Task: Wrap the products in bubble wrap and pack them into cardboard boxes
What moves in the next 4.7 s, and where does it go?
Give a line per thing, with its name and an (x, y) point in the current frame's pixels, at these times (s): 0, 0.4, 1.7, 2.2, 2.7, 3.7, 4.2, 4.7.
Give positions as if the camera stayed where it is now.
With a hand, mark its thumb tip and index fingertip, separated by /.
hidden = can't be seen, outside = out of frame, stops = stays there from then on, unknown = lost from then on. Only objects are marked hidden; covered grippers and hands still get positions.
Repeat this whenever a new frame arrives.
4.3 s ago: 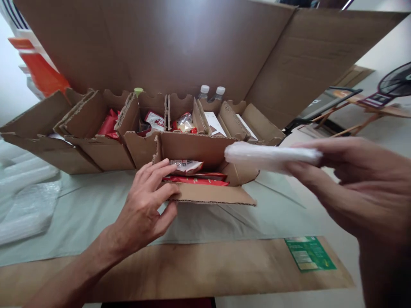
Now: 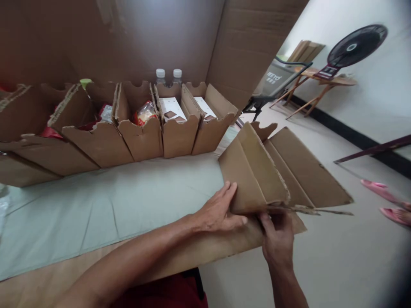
cardboard box with snack packets: (273, 175) (259, 139) (238, 113) stops
cardboard box with white carton: (212, 118) (212, 118) (212, 118) (221, 135) (256, 201) (151, 156) (165, 148) (136, 156)
bubble wrap sheet: (3, 205) (3, 205) (3, 205) (3, 205) (3, 205) (3, 205) (3, 205) outside
left hand: (250, 221)/(235, 182) (238, 229)/(241, 207) (234, 225)/(242, 219) (209, 220)/(219, 218) (204, 190)/(197, 158) (125, 189)/(123, 182) (95, 202)/(88, 184) outside
right hand: (259, 209)/(266, 205) (250, 167)/(258, 159) (220, 135)/(220, 116) (228, 157)/(220, 155) (314, 264)/(356, 243) (177, 180)/(180, 175) (182, 183)/(188, 173) (165, 202)/(165, 196)

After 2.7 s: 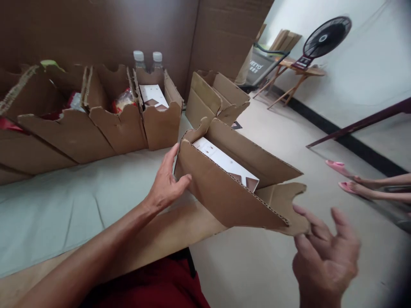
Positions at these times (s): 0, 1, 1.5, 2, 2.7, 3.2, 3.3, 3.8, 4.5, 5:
cardboard box with white carton: (234, 180) (134, 145) (148, 137) (115, 144) stops
bubble wrap sheet: outside outside outside outside (102, 211) (121, 206) (124, 205) (107, 222) (94, 222) (81, 226)
left hand: (188, 175)/(181, 145) (108, 181)/(106, 175) (75, 197)/(65, 179) outside (75, 230)/(84, 219) (56, 226)/(56, 215) (61, 225)/(55, 216) (25, 237)/(35, 230) (49, 176)/(64, 172) (14, 207)/(23, 199)
right hand: (284, 229)/(316, 206) (163, 169)/(166, 164) (169, 171)/(175, 162) (150, 191)/(151, 185) (101, 235)/(92, 232) (185, 190)/(188, 182) (174, 187)/(180, 179) (150, 205)/(160, 183) (110, 259)/(119, 238) (120, 233)/(126, 211)

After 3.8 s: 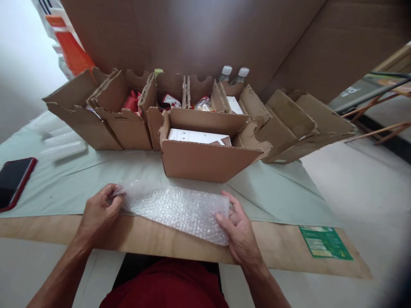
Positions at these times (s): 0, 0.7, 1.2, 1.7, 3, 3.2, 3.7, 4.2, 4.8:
bubble wrap sheet: (175, 210) (159, 205) (152, 204) (174, 206) (174, 206) (174, 206) (177, 207) (180, 204) (181, 201)
left hand: (119, 195)/(122, 193) (135, 155)/(143, 155) (114, 171)/(116, 166) (122, 196)/(118, 172) (168, 221)/(171, 196) (137, 218)/(144, 195) (130, 190)/(138, 185) (112, 214)/(127, 202) (159, 213)/(163, 190)
right hand: (218, 211)/(221, 193) (172, 244)/(175, 228) (182, 224)/(188, 207) (222, 190)/(224, 181) (173, 215)/(171, 196) (219, 222)/(216, 203) (218, 203)/(216, 199) (240, 228)/(228, 220) (188, 218)/(183, 201)

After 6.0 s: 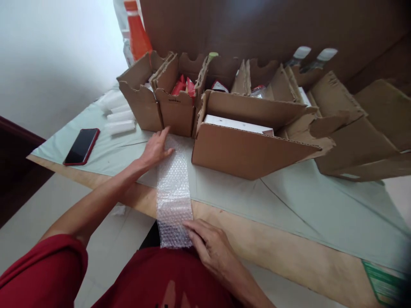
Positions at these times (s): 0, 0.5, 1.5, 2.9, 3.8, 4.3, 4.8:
bubble wrap sheet: (174, 195) (171, 170) (169, 172) (178, 179) (344, 106) (309, 125) (287, 137)
left hand: (170, 149)/(169, 126) (161, 208)/(162, 180) (163, 187)/(165, 174) (157, 185)/(155, 176) (193, 146)/(185, 134) (196, 153)/(197, 149) (195, 152)/(197, 148)
right hand: (190, 233)/(176, 225) (195, 184)/(184, 186) (188, 189)/(182, 181) (186, 184)/(181, 178) (362, 113)/(367, 89) unknown

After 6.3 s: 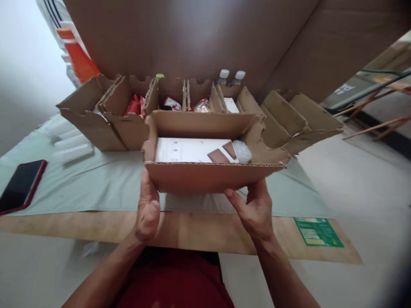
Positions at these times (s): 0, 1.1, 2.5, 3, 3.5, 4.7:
cardboard box with white carton: (205, 157) (325, 182) (293, 115) stops
bubble wrap sheet: (241, 151) (324, 208) hidden hidden hidden hidden
cardboard box with white carton: (236, 101) (236, 101) (236, 101) (263, 155) (287, 190) (212, 143)
left hand: (151, 195)/(147, 160) (260, 220)/(251, 183) (258, 235)/(257, 212) (224, 171)/(216, 150) (225, 187)/(221, 163) (148, 165)/(146, 151)

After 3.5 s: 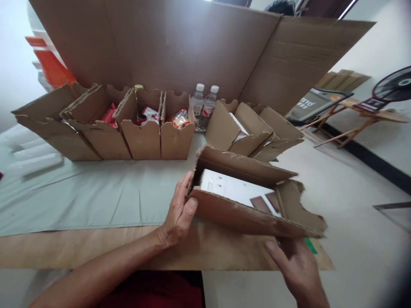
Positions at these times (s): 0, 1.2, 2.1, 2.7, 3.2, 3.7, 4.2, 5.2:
cardboard box with white carton: (250, 197) (187, 151) stops
bubble wrap sheet: (37, 164) (37, 164) (116, 204) (35, 188) stops
bubble wrap sheet: (33, 153) (33, 153) (33, 153) (33, 153) (20, 147) (132, 202) (143, 203) (140, 210)
left hand: (192, 196)/(192, 171) (121, 174)/(119, 159) (96, 206)/(99, 208) (17, 177)/(19, 172) (11, 157)/(14, 152) (116, 205)/(123, 212) (119, 202)/(116, 212) (97, 209)/(87, 216)
right hand: (260, 233)/(264, 216) (201, 189)/(203, 191) (154, 213)/(157, 200) (96, 195)/(106, 195) (101, 195)/(107, 198) (144, 198)/(159, 178) (150, 209)/(146, 201) (179, 209)/(177, 214)

